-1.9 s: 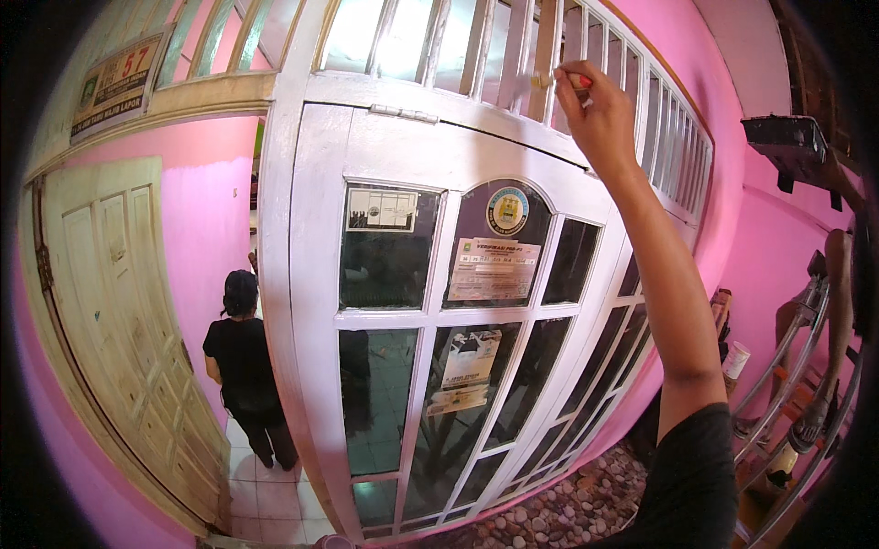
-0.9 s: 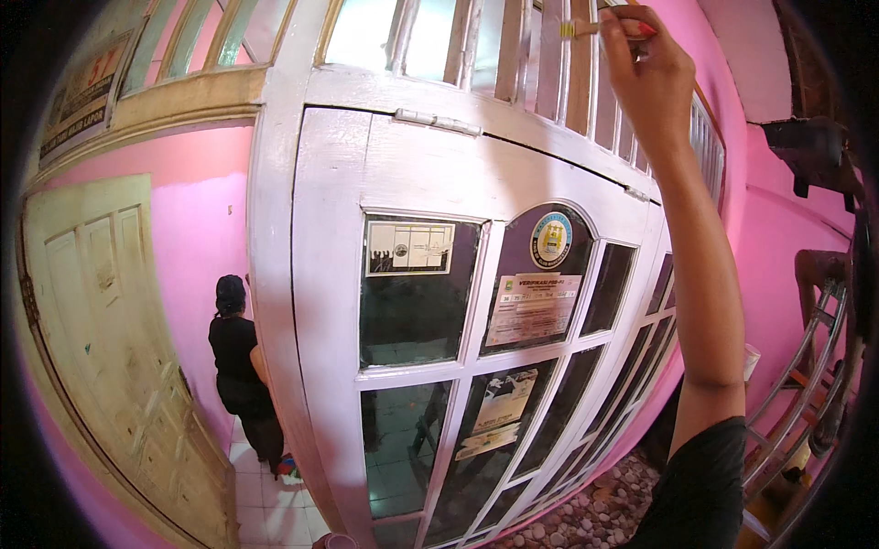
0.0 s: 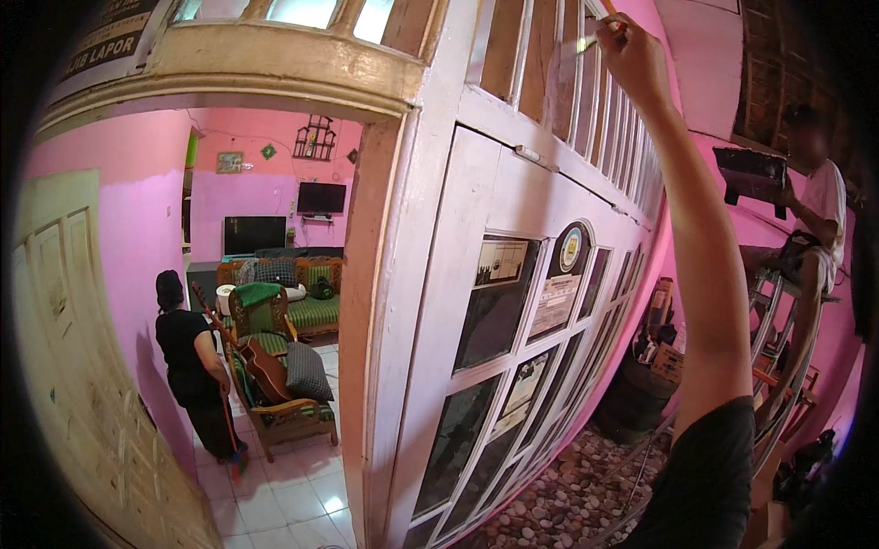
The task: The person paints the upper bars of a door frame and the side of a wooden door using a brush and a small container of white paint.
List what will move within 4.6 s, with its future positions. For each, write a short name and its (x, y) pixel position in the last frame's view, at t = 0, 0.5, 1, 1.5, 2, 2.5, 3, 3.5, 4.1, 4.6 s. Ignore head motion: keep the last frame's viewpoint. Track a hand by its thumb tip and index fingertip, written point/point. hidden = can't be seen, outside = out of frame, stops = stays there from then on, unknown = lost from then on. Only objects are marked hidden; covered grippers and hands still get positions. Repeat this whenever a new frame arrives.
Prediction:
small paintbrush with wooden handle and red tip: (592, 40) (588, 34) outside (582, 1) (597, 6) (576, 19) (575, 53) (573, 94) (589, 84) (575, 104)
left hand: outside/(326, 548) (343, 548)/(313, 530) (327, 547)/(296, 532) (324, 548)/(291, 532) outside/(296, 535) outside/(292, 536) outside/(297, 539) outside outside outside
right hand: (596, 26)/(603, 29) (596, 2)/(603, 4) outside outside outside outside/(599, 7) (580, 33)/(585, 32) (580, 67)/(583, 63) (600, 71)/(604, 76) (587, 86)/(589, 86)

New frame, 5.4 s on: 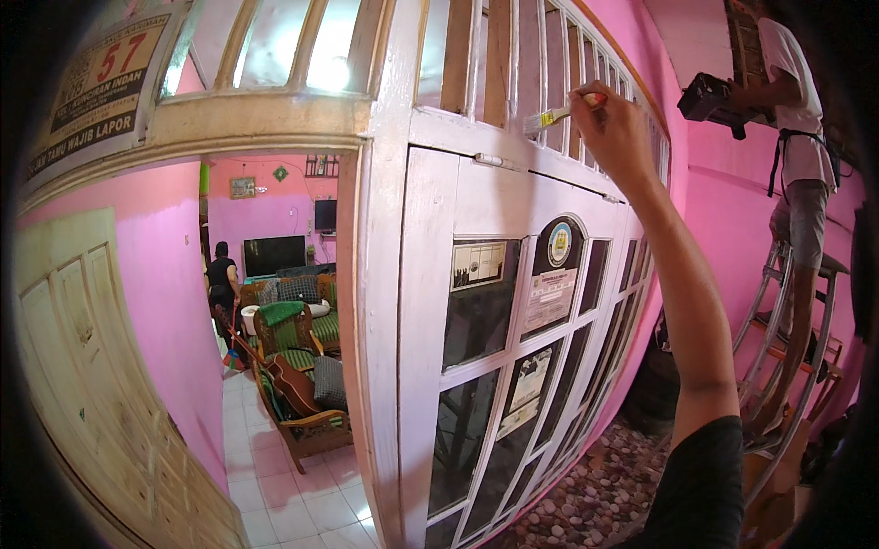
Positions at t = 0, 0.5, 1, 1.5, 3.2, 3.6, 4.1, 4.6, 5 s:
small paintbrush with wooden handle and red tip: (560, 114) (613, 224) (428, 522) outside outside outside outside (444, 533) (625, 316)
left hand: outside outside outside outside outside/(398, 547) outside/(390, 544) outside/(380, 545) outside/(374, 548) outside/(337, 545)
right hand: (577, 97)/(579, 97) (655, 250)/(644, 236) (457, 515)/(447, 511) (456, 546)/(448, 540) outside/(449, 542) (445, 539)/(444, 537) outside (484, 520)/(477, 519) (672, 329)/(663, 325)

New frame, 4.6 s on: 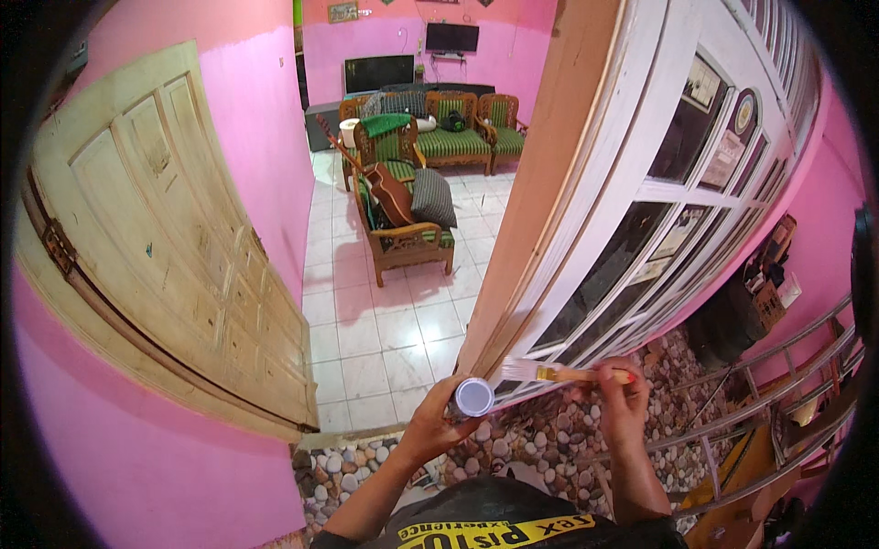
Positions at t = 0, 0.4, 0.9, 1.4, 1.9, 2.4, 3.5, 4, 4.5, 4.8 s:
small paintbrush with wooden handle and red tip: (563, 375) (787, 215) hidden hidden hidden hidden hidden hidden hidden hidden
small container of white paint: (471, 399) (425, 388) (421, 356) hidden hidden hidden hidden hidden hidden hidden
left hand: (485, 420)/(473, 379) (446, 398)/(425, 369) (441, 374)/(415, 354) (433, 369)/(405, 351) (420, 360)/(393, 343) stops
right hand: (609, 370)/(600, 367) (817, 254)/(810, 246) unknown

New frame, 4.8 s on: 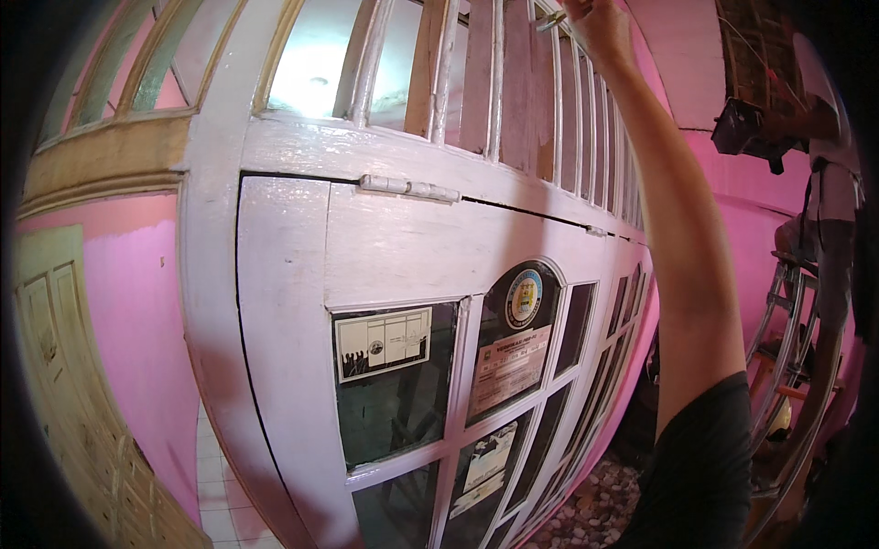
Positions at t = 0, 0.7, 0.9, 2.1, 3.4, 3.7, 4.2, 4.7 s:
small paintbrush with wooden handle and red tip: (554, 19) (547, 19) (563, 14) (544, 21) (561, 42) (554, 68) (549, 121) (556, 133)
right hand: outside/(578, 1) (563, 8)/(565, 13) (581, 8)/(581, 14) (556, 27)/(553, 22) (580, 26)/(588, 39) (578, 55)/(583, 65) (557, 102)/(565, 100) (567, 131)/(573, 125)

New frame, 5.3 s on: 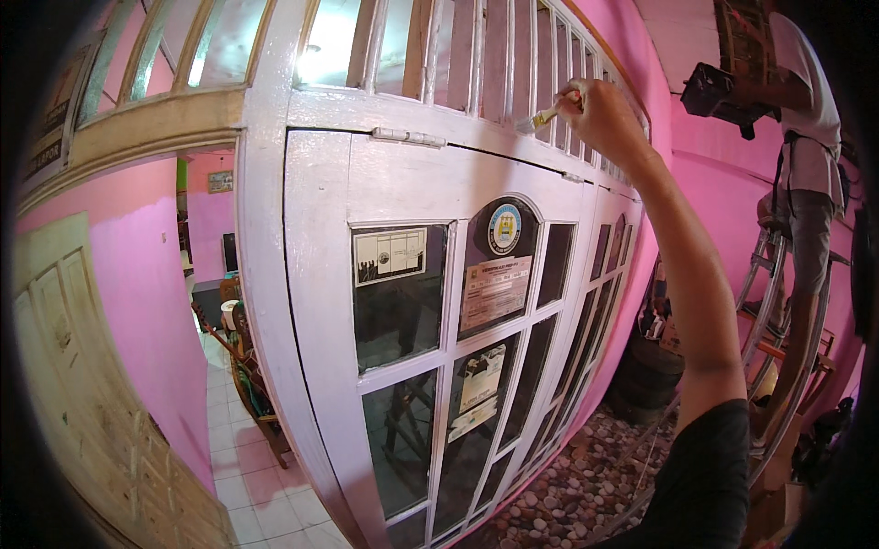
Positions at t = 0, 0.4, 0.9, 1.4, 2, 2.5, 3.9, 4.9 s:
small paintbrush with wooden handle and red tip: (548, 114) (548, 108) (543, 73) (581, 14) (557, 11) stops
right hand: (559, 99)/(565, 99) (565, 85)/(567, 81) (554, 65)/(559, 65) (592, 13)/(596, 13) (556, 17)/(557, 11) (571, 13)/(571, 14) (563, 12)/(563, 7) outside

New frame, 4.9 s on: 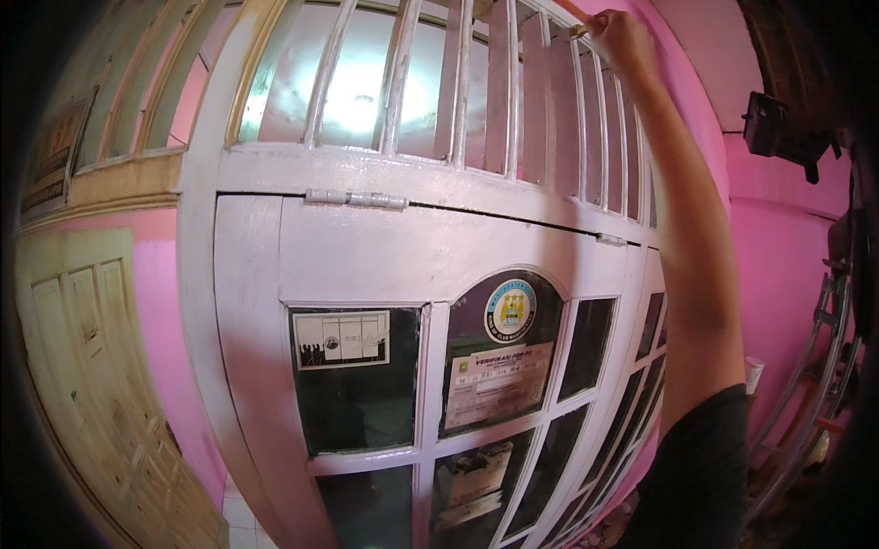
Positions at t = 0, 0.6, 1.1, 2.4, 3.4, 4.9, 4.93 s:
small paintbrush with wooden handle and red tip: (578, 30) (579, 33) (608, 88) outside outside hidden hidden
right hand: (590, 16)/(596, 17) (587, 17)/(602, 26) (630, 73)/(640, 81) outside outside unknown

